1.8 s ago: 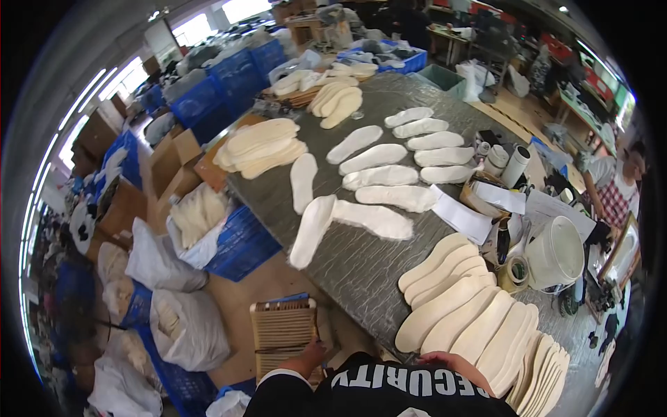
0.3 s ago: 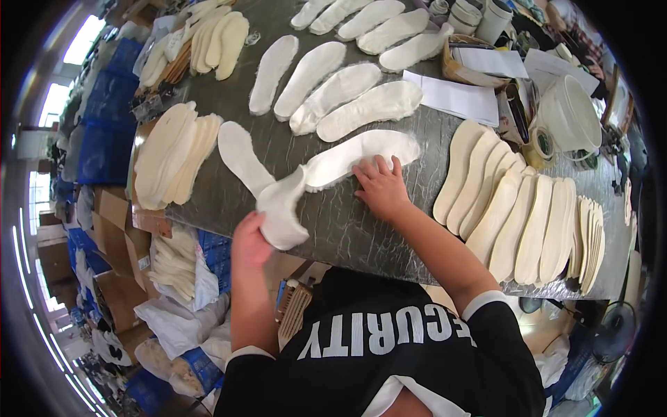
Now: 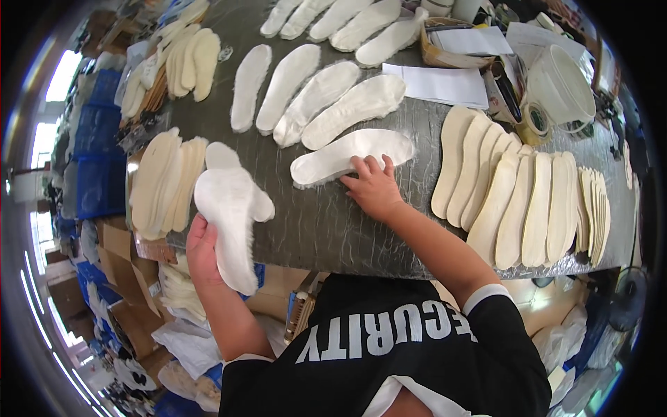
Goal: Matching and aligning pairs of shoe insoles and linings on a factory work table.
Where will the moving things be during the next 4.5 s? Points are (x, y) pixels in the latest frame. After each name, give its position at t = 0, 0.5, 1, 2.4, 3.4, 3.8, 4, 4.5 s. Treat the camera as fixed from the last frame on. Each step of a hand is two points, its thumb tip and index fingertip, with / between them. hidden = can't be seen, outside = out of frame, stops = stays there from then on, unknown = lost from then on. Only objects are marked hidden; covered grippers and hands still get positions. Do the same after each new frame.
white fleece insole lining: (229, 224) (343, 230) (352, 221) (437, 249) (379, 223) (371, 244) (371, 243) hidden
beige insole marked 6: (492, 208) (492, 208) (492, 208) (467, 202) (347, 227) stops
left hand: (210, 221)/(216, 202) (326, 227)/(334, 226) (315, 212)/(318, 196) (432, 225)/(456, 180) (314, 252)/(326, 220) stops
right hand: (351, 194)/(344, 180) (415, 212)/(397, 212) (416, 245)/(422, 236) (536, 235)/(537, 219) (394, 250)/(392, 230) stops

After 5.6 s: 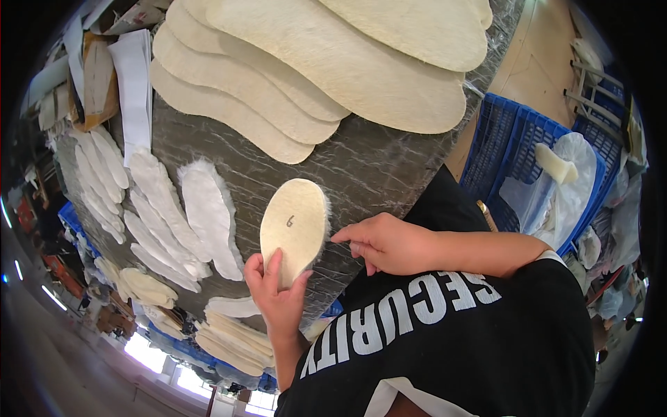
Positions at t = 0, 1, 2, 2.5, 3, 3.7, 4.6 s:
white fleece insole lining: (327, 219) (279, 247) (280, 239) (279, 245) (272, 261) (280, 261) (285, 253)
beige insole marked 6: (291, 235) (306, 234) (307, 238) (305, 239) (284, 245) (276, 257) (259, 263)
left hand: (305, 277)/(279, 253) (340, 277)/(299, 251) (284, 268)/(281, 267) (290, 271)/(283, 266) (278, 274)/(277, 267) (290, 261)/(292, 255) (299, 275)/(300, 274)
right hand: (362, 249)/(334, 241) (339, 251)/(313, 233) (345, 246)/(307, 208) (339, 271)/(289, 220) (314, 274)/(269, 280) (314, 275)/(268, 283) (306, 298)/(269, 300)

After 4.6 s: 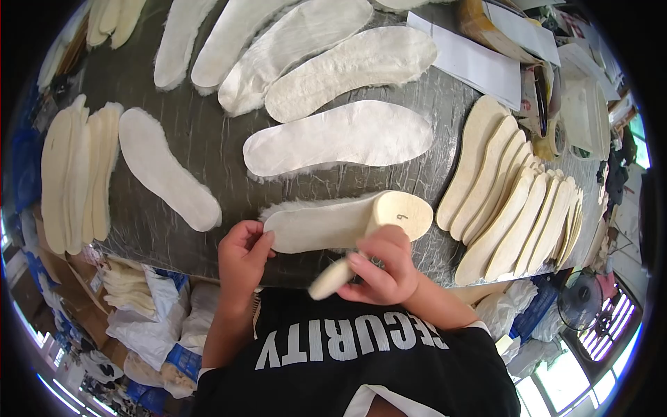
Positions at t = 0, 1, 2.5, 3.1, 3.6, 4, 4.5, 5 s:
white fleece insole lining: (333, 224) (287, 212) (286, 210) (283, 215) (288, 231) (306, 230) (330, 247) (337, 244)
beige insole marked 6: (384, 229) (337, 226) (336, 224) (335, 220) (337, 233) (355, 237) (377, 240) (384, 238)
left hand: (269, 234)/(268, 232) (276, 241)/(286, 239) (269, 236)/(266, 229) (276, 241)/(269, 229) (272, 244)/(270, 237) (292, 248)/(296, 248) (319, 250)/(322, 253) (320, 249)/(324, 249)
right hand: (338, 281)/(343, 257) (325, 255)/(300, 213) (304, 249)/(304, 201) (295, 220)/(298, 211) (296, 235)/(305, 225) (307, 230)/(323, 206) (344, 268)/(358, 262) (337, 267)/(352, 267)

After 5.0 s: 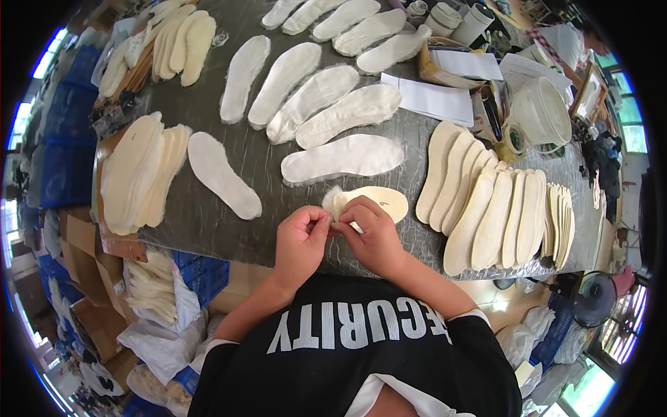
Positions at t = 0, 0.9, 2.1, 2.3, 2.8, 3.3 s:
white fleece insole lining: (335, 199) (334, 190) (322, 228) (325, 230) (335, 240) (345, 241)
beige insole marked 6: (367, 207) (351, 206) (343, 242) (342, 246) (343, 258) (349, 262)
left hand: (327, 217)/(330, 219) (303, 218)/(303, 209) (317, 242)/(311, 232) (316, 242)/(310, 237) (323, 248)/(319, 244) (330, 255)/(330, 240)
right hand: (338, 228)/(346, 224) (358, 197)/(351, 178) (330, 235)/(334, 228) (333, 240)/(334, 231) (338, 248)/(339, 238) (345, 253)/(348, 242)

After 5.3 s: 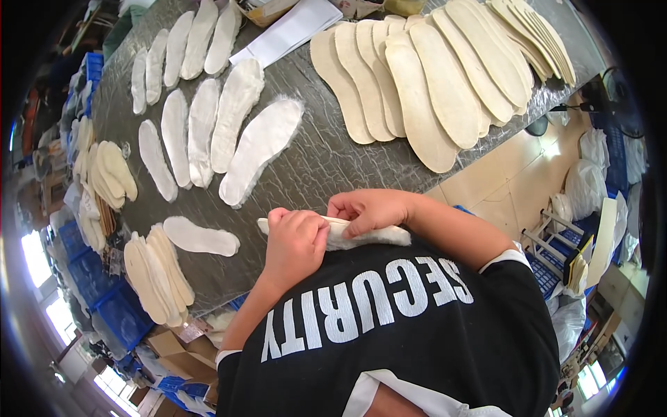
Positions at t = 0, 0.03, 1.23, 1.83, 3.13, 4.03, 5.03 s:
white fleece insole lining: (346, 241) (346, 241) (334, 245) (329, 246) (325, 245) (342, 192) (363, 207)
beige insole marked 6: (338, 224) (338, 224) (332, 235) (326, 236) (321, 233) (342, 182) (372, 206)
left hand: (325, 230)/(322, 228) (325, 230)/(322, 229) (323, 245)/(319, 243) (313, 246)/(308, 246) (300, 239)/(297, 232) (324, 237)/(306, 200) (365, 248)/(348, 220)
right hand: (339, 234)/(334, 230) (341, 239)/(333, 232) (340, 244)/(329, 233) (344, 243)/(341, 237) (331, 239)/(338, 233) (316, 189)/(312, 193) (378, 222)/(336, 210)

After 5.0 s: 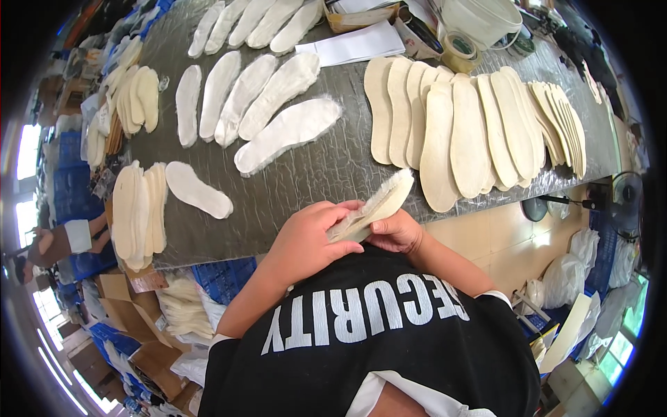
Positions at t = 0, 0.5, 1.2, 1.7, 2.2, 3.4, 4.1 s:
white fleece insole lining: (365, 212) (372, 208) (372, 200) (362, 202) (372, 190) (362, 247) (334, 240)
beige insole marked 6: (373, 214) (379, 211) (377, 208) (370, 210) (380, 185) (366, 240) (340, 226)
left hand: (354, 249)/(348, 218) (361, 241)/(355, 230) (359, 230)/(348, 228) (361, 210)/(356, 199) (319, 156)/(312, 144) (323, 225)/(319, 225) (309, 238)/(303, 226)
right hand: (374, 228)/(338, 208) (378, 228)/(341, 208) (393, 205)/(366, 176) (374, 207)/(352, 185) (345, 154)/(313, 137) (344, 197)/(333, 229) (346, 240)/(345, 228)

